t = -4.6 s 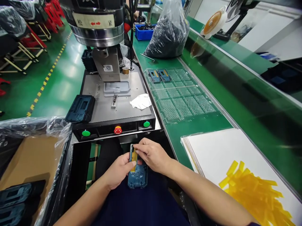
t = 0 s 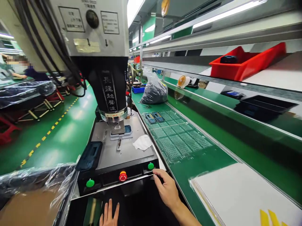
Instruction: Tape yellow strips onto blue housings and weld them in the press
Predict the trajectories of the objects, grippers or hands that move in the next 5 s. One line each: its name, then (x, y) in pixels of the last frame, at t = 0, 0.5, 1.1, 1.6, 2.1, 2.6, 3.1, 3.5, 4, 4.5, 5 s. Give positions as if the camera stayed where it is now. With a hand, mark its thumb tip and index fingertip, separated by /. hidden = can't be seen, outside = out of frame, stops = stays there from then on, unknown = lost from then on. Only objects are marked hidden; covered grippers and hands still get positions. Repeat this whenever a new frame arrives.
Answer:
blue plastic housing: (122, 131) (122, 131) (119, 131) (118, 131) (117, 131) (117, 131) (117, 172) (129, 209) (132, 222) (133, 215) (131, 214)
yellow strip: hidden hidden (119, 132) (118, 132) (117, 132) hidden hidden hidden (131, 214) (131, 208) (132, 208)
right hand: (156, 174)/(152, 172) (134, 148)/(135, 146) (120, 134)/(123, 132) unknown

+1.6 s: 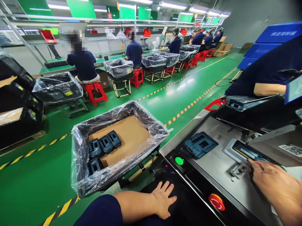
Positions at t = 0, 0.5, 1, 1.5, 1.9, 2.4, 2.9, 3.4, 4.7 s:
blue plastic housing: (252, 156) (250, 155) (256, 157) (253, 221) outside outside outside outside outside
yellow strip: (245, 155) (244, 154) hidden hidden hidden outside outside outside outside

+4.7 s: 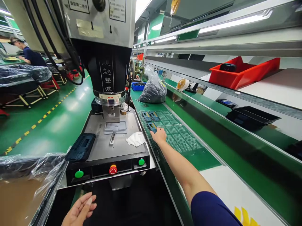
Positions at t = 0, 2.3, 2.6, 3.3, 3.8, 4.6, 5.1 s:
blue plastic housing: (81, 146) hidden (118, 208) (113, 202) (118, 201) stops
yellow strip: hidden hidden (190, 176) (119, 191) (118, 192) (115, 196) (113, 195)

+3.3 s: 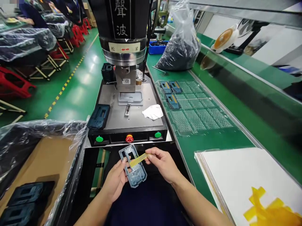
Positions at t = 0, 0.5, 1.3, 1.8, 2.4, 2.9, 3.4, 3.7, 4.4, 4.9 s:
blue plastic housing: (133, 166) (138, 166) (139, 167) (137, 167) (133, 155) (135, 98) (131, 97) stops
yellow strip: (138, 160) (138, 161) (134, 163) (133, 162) (128, 157) (132, 101) (129, 100) (127, 99) stops
left hand: (127, 158)/(131, 157) (132, 161)/(137, 157) (132, 163)/(138, 159) (133, 163)/(137, 157) (130, 162)/(132, 153) (115, 163)/(121, 158) (108, 160)/(116, 158) (111, 160)/(120, 157) (108, 156)/(103, 147) (115, 151)/(107, 139)
right hand: (147, 155)/(145, 152) (143, 172)/(141, 170) (138, 177)/(135, 176) (135, 180)/(135, 173) (145, 167)/(140, 146) (143, 103)/(139, 95) unknown

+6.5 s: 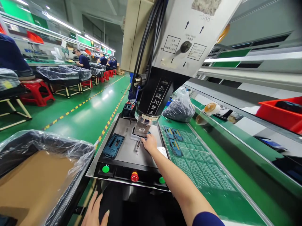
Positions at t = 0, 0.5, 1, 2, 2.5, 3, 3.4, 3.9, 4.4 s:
blue plastic housing: (141, 133) (141, 132) (141, 140) (135, 218) (135, 214) (135, 215) (136, 216) (141, 217) (190, 167)
yellow strip: hidden (139, 132) (138, 143) (135, 211) (131, 205) (134, 207) (136, 206) (138, 205) (194, 165)
left hand: (105, 208)/(103, 194) (104, 210)/(103, 198) (107, 208)/(105, 195) (129, 207)/(127, 199) (136, 206)/(124, 182) (126, 196)/(126, 189) (132, 202)/(128, 185) (130, 193)/(125, 187) (124, 195)/(119, 190)
right hand: (142, 138)/(145, 138) (143, 135)/(144, 135) (145, 146)/(145, 146) (138, 210)/(138, 204) (141, 204)/(134, 201) (143, 203)/(137, 204) (144, 203)/(137, 204) outside/(144, 204) (187, 174)/(196, 169)

